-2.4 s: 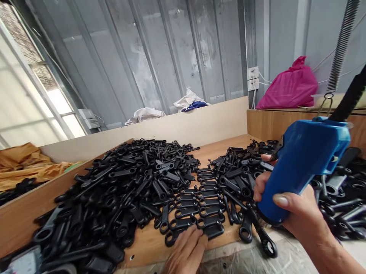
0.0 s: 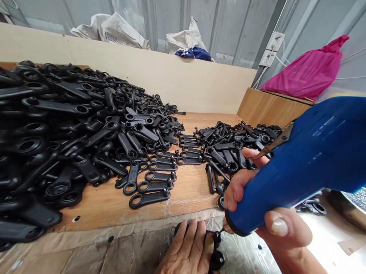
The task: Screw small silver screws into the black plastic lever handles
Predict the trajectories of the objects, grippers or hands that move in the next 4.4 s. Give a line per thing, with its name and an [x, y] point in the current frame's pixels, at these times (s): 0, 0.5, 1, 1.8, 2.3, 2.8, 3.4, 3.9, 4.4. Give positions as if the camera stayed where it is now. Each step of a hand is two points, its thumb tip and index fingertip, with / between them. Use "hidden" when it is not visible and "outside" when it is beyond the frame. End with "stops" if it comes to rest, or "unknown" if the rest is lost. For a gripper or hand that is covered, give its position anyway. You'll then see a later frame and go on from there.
blue electric screwdriver: [297, 164] [297, 175] [296, 179] [287, 181] [294, 206] [309, 233] [283, 204] [285, 224] [288, 246]
bunch of black lever handles: [214, 247] [215, 251] [215, 265] [215, 265] [215, 265] [214, 268] [215, 269] stops
left hand: [207, 258]/[209, 237] [209, 258]/[210, 236] [216, 270]/[210, 233] [211, 266]/[211, 234] [212, 263]/[212, 234] [214, 265]/[211, 232] [212, 263]/[212, 233] [212, 263]/[212, 232] outside/[214, 233]
right hand: [269, 218]/[248, 145] [245, 233]/[229, 191] [247, 255]/[234, 176] [300, 266]/[244, 157] [256, 193]/[236, 178] unknown

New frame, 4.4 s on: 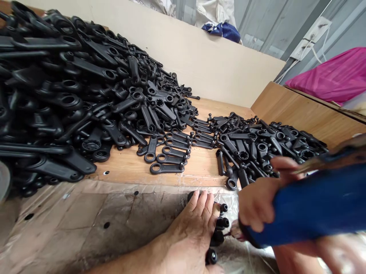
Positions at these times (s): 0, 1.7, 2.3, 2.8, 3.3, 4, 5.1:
blue electric screwdriver: [312, 207] hidden hidden [349, 195] [358, 175] outside [246, 96]
bunch of black lever handles: [217, 230] [219, 232] [213, 255] hidden hidden hidden hidden
bunch of black lever handles: [172, 155] [172, 155] [172, 155] [172, 155] [172, 155] [181, 152] [186, 172]
left hand: [221, 251]/[219, 205] [224, 247]/[218, 206] outside/[210, 243] outside/[154, 270] unknown

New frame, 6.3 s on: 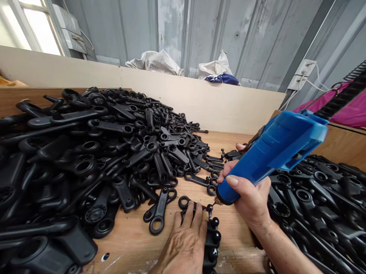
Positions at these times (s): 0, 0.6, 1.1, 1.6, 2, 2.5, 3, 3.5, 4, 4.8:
blue electric screwdriver: [270, 156] [264, 159] [293, 152] [269, 155] [269, 156] [267, 157] [270, 156] [269, 157] [263, 164] [305, 169]
left hand: [207, 254]/[207, 214] [209, 260]/[208, 213] outside/[208, 214] outside/[207, 210] outside/[208, 209] outside/[205, 210] outside/[206, 210] outside/[210, 208] outside/[211, 208] outside/[207, 212]
right hand: [227, 173]/[237, 147] [218, 180]/[231, 155] [244, 175]/[248, 142] [235, 181]/[233, 148] [233, 183]/[231, 151] [231, 184]/[230, 152] [230, 185]/[232, 151] [228, 188]/[227, 157] [219, 197]/[223, 172] [256, 199]/[258, 152]

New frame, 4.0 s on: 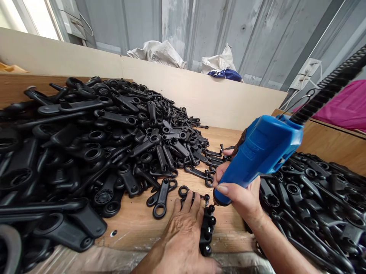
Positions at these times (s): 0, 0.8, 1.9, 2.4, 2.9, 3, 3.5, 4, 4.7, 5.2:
blue electric screwdriver: [259, 158] [295, 163] [286, 170] [300, 168] [293, 168] [293, 168] [286, 173] [294, 196] [293, 181] [293, 183]
right hand: [217, 185]/[222, 164] [250, 187]/[255, 147] [228, 199]/[240, 165] [250, 197]/[255, 155] [248, 198]/[250, 157] [248, 199]/[249, 157] [237, 206]/[244, 162] [218, 232]/[236, 175] [248, 226]/[241, 163] [237, 241]/[236, 173]

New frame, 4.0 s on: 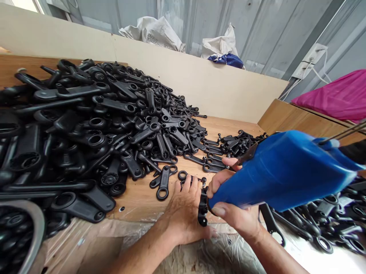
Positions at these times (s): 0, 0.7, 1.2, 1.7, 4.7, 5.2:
blue electric screwdriver: [277, 175] [277, 161] [278, 164] [270, 170] outside outside
right hand: [212, 204]/[230, 159] [237, 197]/[235, 149] [227, 208]/[230, 157] [234, 208]/[230, 175] [321, 198]/[332, 198] [346, 187]/outside

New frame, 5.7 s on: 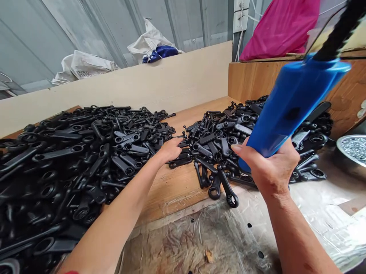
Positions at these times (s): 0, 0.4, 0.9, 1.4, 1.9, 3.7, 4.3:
blue electric screwdriver: [289, 110] [266, 115] [263, 117] [256, 120] [266, 117] hidden [157, 135]
single black lever handle: [162, 162] [163, 163] [162, 152] [151, 272] outside outside hidden
small bunch of black lever handles: [182, 158] [182, 158] [182, 158] [182, 158] [185, 158] [173, 198] [177, 199]
right hand: [233, 143]/[250, 141] [222, 149]/[239, 146] [222, 149]/[238, 146] [218, 153]/[234, 150] [220, 151]/[236, 148] unknown

